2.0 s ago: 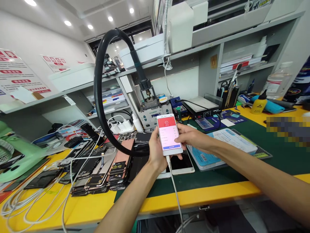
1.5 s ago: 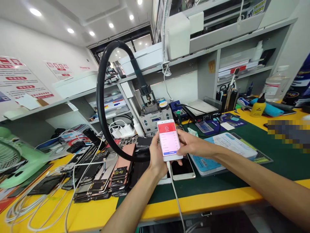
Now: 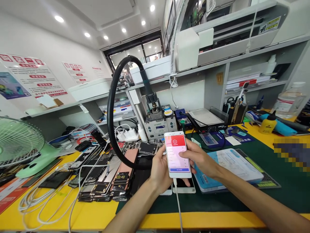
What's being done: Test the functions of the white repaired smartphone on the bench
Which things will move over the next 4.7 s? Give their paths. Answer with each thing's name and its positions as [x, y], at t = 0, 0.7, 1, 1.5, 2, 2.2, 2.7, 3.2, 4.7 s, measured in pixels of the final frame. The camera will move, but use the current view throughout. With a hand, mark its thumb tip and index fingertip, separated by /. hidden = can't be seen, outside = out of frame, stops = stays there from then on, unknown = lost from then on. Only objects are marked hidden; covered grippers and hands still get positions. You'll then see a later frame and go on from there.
white charging cable: [179, 206] [177, 208] [177, 210] [178, 215] [180, 214] [181, 213] [180, 209] [180, 208] [178, 205]
left hand: [169, 144]/[188, 146] [165, 145]/[185, 147] [166, 145]/[185, 147] [169, 147]/[192, 153] [170, 145]/[188, 147] [169, 144]/[185, 144] [168, 142]/[184, 144] [170, 142]/[185, 146] [166, 142]/[182, 144]
right hand: [179, 153]/[172, 144] [176, 155]/[171, 145] [177, 155]/[172, 146] [189, 131]/[182, 133] [183, 130]/[176, 134] [182, 136]/[176, 145] [179, 142]/[172, 143] [180, 140]/[172, 145] [179, 146]/[171, 142]

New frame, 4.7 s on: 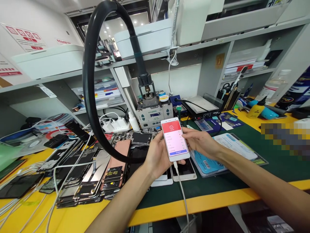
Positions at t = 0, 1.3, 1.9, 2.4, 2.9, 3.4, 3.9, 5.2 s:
left hand: [166, 130]/[183, 131] [166, 131]/[183, 132] [172, 138]/[181, 132] [168, 138]/[181, 130] [168, 139]/[181, 131] [169, 138]/[180, 131] [170, 136]/[180, 132] [169, 134]/[180, 133]
right hand: [181, 134]/[170, 131] [180, 131]/[170, 133] [181, 130]/[170, 131] [181, 149]/[170, 134] stops

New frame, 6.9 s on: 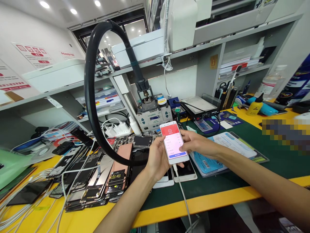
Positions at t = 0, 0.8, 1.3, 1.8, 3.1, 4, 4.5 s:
left hand: [165, 136]/[179, 135] [171, 138]/[179, 136] [166, 136]/[179, 134] [165, 135]/[180, 134] [166, 135]/[179, 132] [167, 136]/[179, 134] [172, 139]/[179, 136]
right hand: [179, 150]/[169, 136] [179, 150]/[168, 136] [179, 150]/[169, 137] [179, 150]/[168, 135] [176, 143]/[169, 136] [179, 145]/[170, 137] [179, 146]/[169, 136]

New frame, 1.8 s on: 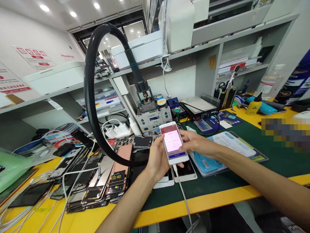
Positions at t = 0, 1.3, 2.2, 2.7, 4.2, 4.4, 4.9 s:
left hand: [165, 135]/[179, 134] [166, 135]/[178, 133] [166, 136]/[179, 135] [171, 139]/[178, 136] [172, 139]/[178, 136] [171, 138]/[177, 136] [174, 140]/[176, 135]
right hand: [178, 150]/[168, 136] [175, 143]/[169, 137] [178, 145]/[169, 138] stops

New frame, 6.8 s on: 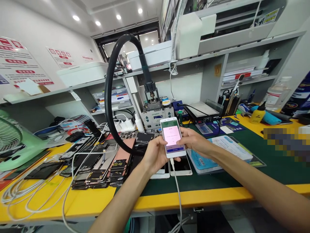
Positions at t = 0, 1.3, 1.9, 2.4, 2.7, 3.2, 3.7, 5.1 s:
left hand: [168, 142]/[177, 130] [169, 144]/[176, 130] [170, 145]/[176, 131] [168, 144]/[176, 130] [171, 149]/[173, 129] [172, 151]/[177, 131] [173, 149]/[178, 131] [170, 148]/[178, 133]
right hand: [174, 143]/[168, 132] [180, 143]/[169, 134] [178, 142]/[169, 134] [181, 150]/[167, 133] [173, 143]/[167, 133] [178, 124]/[168, 131] [179, 123]/[167, 132] [178, 125]/[167, 133]

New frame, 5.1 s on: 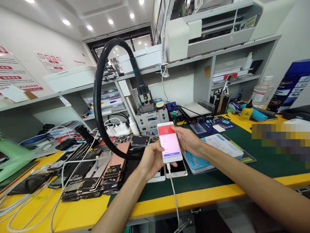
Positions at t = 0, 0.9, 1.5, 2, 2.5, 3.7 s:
white charging cable: [175, 197] [177, 195] [176, 197] [175, 194] [170, 173] [173, 188]
left hand: [164, 150]/[172, 134] [163, 146]/[170, 134] [161, 145]/[171, 134] [161, 144]/[171, 135] [161, 142]/[171, 138] [160, 141]/[171, 135]
right hand: [171, 127]/[162, 135] [172, 128]/[164, 139] [172, 127]/[163, 134] [171, 128]/[162, 135] [170, 129]/[161, 140] [170, 135]/[163, 135]

